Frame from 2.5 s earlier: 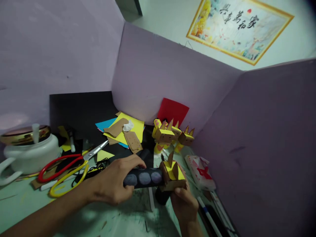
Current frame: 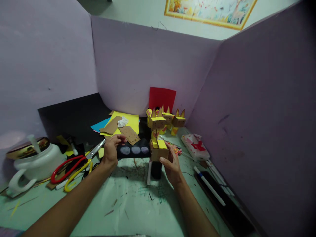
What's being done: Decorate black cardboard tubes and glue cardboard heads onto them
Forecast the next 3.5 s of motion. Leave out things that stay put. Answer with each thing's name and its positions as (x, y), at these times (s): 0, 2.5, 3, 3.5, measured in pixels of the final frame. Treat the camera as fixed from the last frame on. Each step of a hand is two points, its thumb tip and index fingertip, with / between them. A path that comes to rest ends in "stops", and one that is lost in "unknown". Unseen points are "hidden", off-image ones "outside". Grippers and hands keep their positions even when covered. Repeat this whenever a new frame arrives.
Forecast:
black tube figure with cardboard animal head: (158, 158) (145, 160) (141, 157) (141, 156)
floral hot glue gun: (174, 149) (175, 146) (179, 149) (165, 154)
right hand: (161, 158)/(164, 142) (173, 149)/(176, 153) (171, 156)/(172, 150) (162, 163)/(161, 159)

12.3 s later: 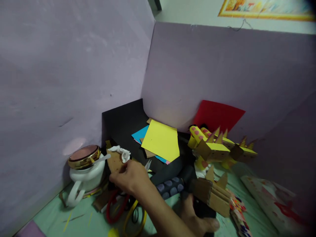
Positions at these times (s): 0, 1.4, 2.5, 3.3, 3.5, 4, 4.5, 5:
black tube figure with cardboard animal head: hidden (211, 197) (213, 195) (253, 217) (274, 223) (219, 190) (205, 183) (202, 180)
right hand: (113, 178)/(118, 177) (239, 236)/(225, 225) (236, 216)/(231, 197) (276, 209)/(258, 201) (305, 217)/(276, 202) (254, 207)/(231, 196) (209, 220)/(200, 216) (222, 236)/(215, 230)

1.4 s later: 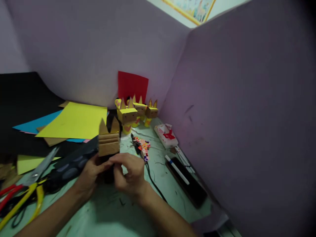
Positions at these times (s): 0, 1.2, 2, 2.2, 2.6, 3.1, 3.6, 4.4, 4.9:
black tube figure with cardboard animal head: (109, 151) (113, 150) (137, 149) (145, 146) (107, 143) (102, 143) (100, 142) (122, 153) (125, 157)
white marker with pink tip: hidden (115, 180) (115, 180) (115, 180) (115, 180) (115, 180) (111, 183) (136, 150) (134, 150)
left hand: (116, 159)/(115, 153) (116, 154)/(116, 142) (112, 153)/(115, 149) (105, 150)/(108, 148) (111, 154)/(113, 149) (101, 150)/(106, 150) (99, 148)/(104, 148) (124, 166)/(118, 152) (123, 165)/(127, 157)
right hand: (115, 166)/(106, 165) (124, 155)/(129, 144) (146, 137)/(141, 138) (155, 135)/(148, 134) (137, 143)/(131, 143) (120, 168)/(116, 170) (125, 173)/(121, 172) (129, 151)/(135, 141) (136, 146)/(130, 144)

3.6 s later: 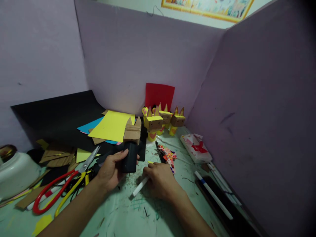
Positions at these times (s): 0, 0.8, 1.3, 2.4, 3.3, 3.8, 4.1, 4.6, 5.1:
black tube figure with cardboard animal head: (130, 145) (149, 159) (152, 163) (145, 173) stops
white marker with pink tip: (141, 186) (167, 158) (167, 158) (180, 158) (161, 153) (162, 153) (162, 153) (162, 152) (158, 153)
left hand: (130, 151)/(133, 151) (151, 173)/(145, 157) (151, 171)/(154, 163) (143, 165)/(146, 156) stops
right hand: (151, 180)/(147, 178) (156, 157)/(161, 148) (163, 154)/(157, 151) (179, 156)/(170, 158) (160, 159)/(157, 163) (159, 159)/(157, 161) (160, 158)/(157, 162) (161, 158)/(158, 162) (156, 162)/(153, 162)

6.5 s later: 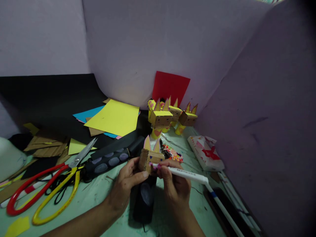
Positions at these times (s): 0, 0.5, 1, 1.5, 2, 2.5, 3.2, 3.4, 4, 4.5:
black tube figure with cardboard animal head: (148, 180) (148, 178) (148, 177) (148, 177) (147, 178) (147, 179) (147, 179) (148, 178) (146, 176) (131, 159)
white marker with pink tip: (180, 172) (198, 176) (183, 175) (181, 174) (182, 173) (181, 174) (182, 173) (182, 173) (206, 177) (184, 181)
left hand: (148, 171)/(149, 157) (146, 168)/(147, 157) (147, 168)/(148, 157) (147, 169)/(148, 157) (147, 169)/(148, 158) (147, 169)/(149, 157) (147, 169)/(148, 157) (147, 169)/(148, 157) (142, 166)/(146, 156) (122, 152)/(128, 137)
right hand: (163, 167)/(159, 167) (180, 165)/(172, 168) (166, 168)/(160, 171) (162, 168)/(157, 167) (167, 165)/(161, 171) (165, 166)/(160, 170) (164, 166)/(159, 170) (165, 165)/(160, 170) (185, 159)/(181, 157) (181, 173)/(180, 170)

